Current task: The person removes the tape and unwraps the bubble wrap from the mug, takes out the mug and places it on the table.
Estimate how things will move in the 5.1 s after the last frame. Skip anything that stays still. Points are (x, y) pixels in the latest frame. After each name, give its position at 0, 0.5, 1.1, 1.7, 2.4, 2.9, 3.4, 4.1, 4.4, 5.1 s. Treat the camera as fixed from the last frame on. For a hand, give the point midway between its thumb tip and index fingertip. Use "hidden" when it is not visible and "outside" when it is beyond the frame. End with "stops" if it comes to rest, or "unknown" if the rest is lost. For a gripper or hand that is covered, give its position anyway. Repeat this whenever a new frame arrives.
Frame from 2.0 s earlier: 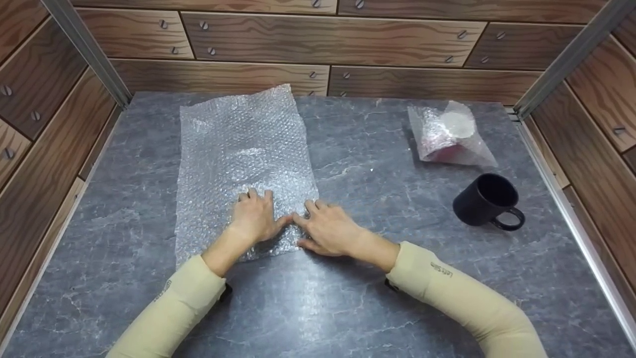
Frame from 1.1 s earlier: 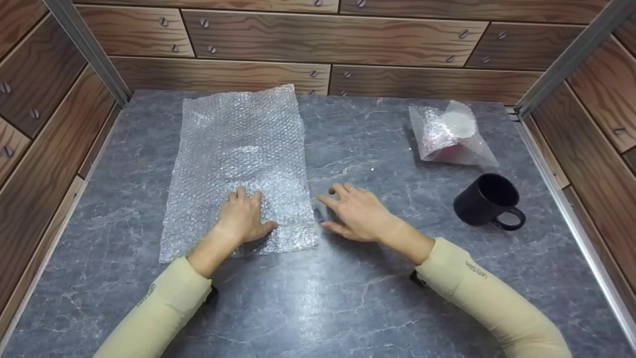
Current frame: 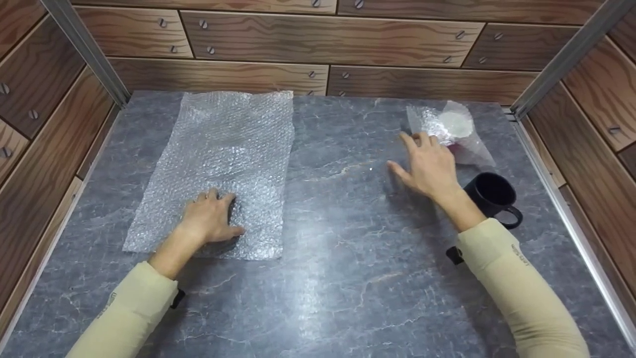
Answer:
bubble-wrapped red mug: (448, 136) (448, 136) (448, 136) (474, 140) (499, 154) (498, 155) (498, 151) (493, 153) (488, 154) (476, 159)
left hand: (252, 216) (253, 215) (254, 214) (254, 214) (254, 216) (244, 214) (245, 213) (257, 206) (279, 205) (321, 203)
right hand: (402, 154) (422, 136) (448, 131) (467, 141) (489, 157) (489, 159) (489, 159) (484, 163) (481, 165) (471, 170)

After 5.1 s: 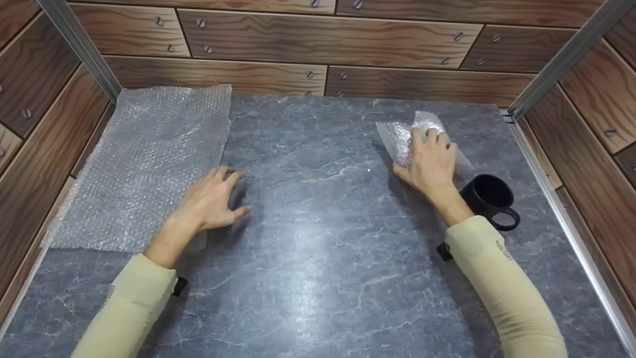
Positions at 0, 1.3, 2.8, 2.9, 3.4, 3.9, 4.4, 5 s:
bubble-wrapped red mug: (420, 147) (391, 160) (359, 178) (358, 179) stops
left hand: (259, 195) (314, 187) (347, 184) (348, 185) (350, 190) (353, 192) (357, 193) (361, 198)
right hand: (412, 158) (384, 172) (357, 196) (355, 198) (353, 202) (353, 203) (360, 206) (372, 206)

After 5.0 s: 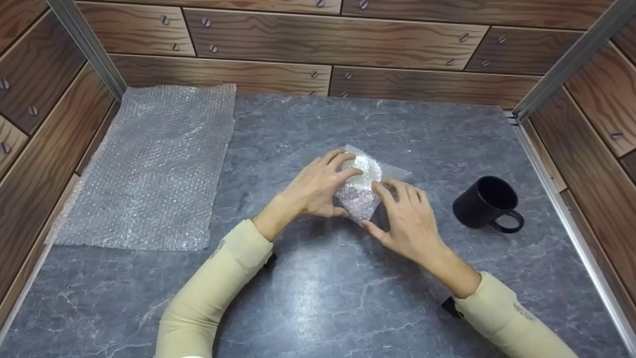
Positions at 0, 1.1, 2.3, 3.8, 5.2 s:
right hand: (376, 207) (379, 204) (379, 195) (384, 196) (377, 191)

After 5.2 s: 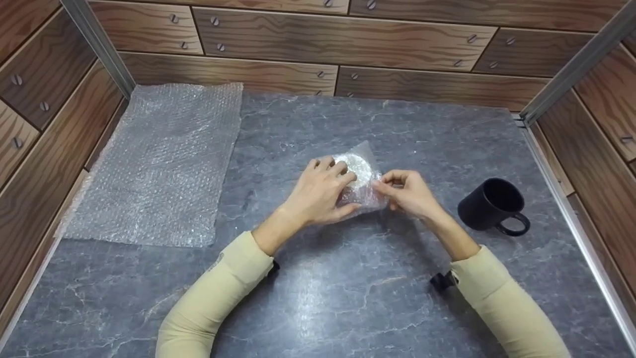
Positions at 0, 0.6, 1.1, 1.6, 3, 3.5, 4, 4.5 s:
left hand: (365, 197) (367, 193) (367, 192) (367, 192) (365, 193) (366, 192) (366, 190) (359, 183)

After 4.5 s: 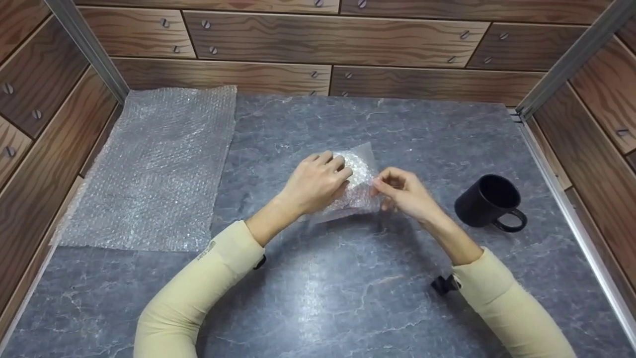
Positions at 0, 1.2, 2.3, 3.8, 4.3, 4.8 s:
left hand: (354, 182) (356, 165) (348, 135) (325, 120) stops

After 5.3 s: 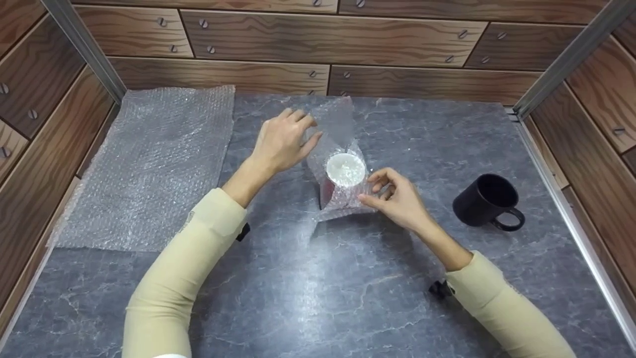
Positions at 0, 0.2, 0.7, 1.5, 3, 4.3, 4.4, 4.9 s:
left hand: (327, 137) (329, 148) (336, 172) (342, 182) stops
right hand: (372, 195) (373, 195) (373, 195) (372, 195) (373, 184) (380, 192) (380, 193) (385, 203)

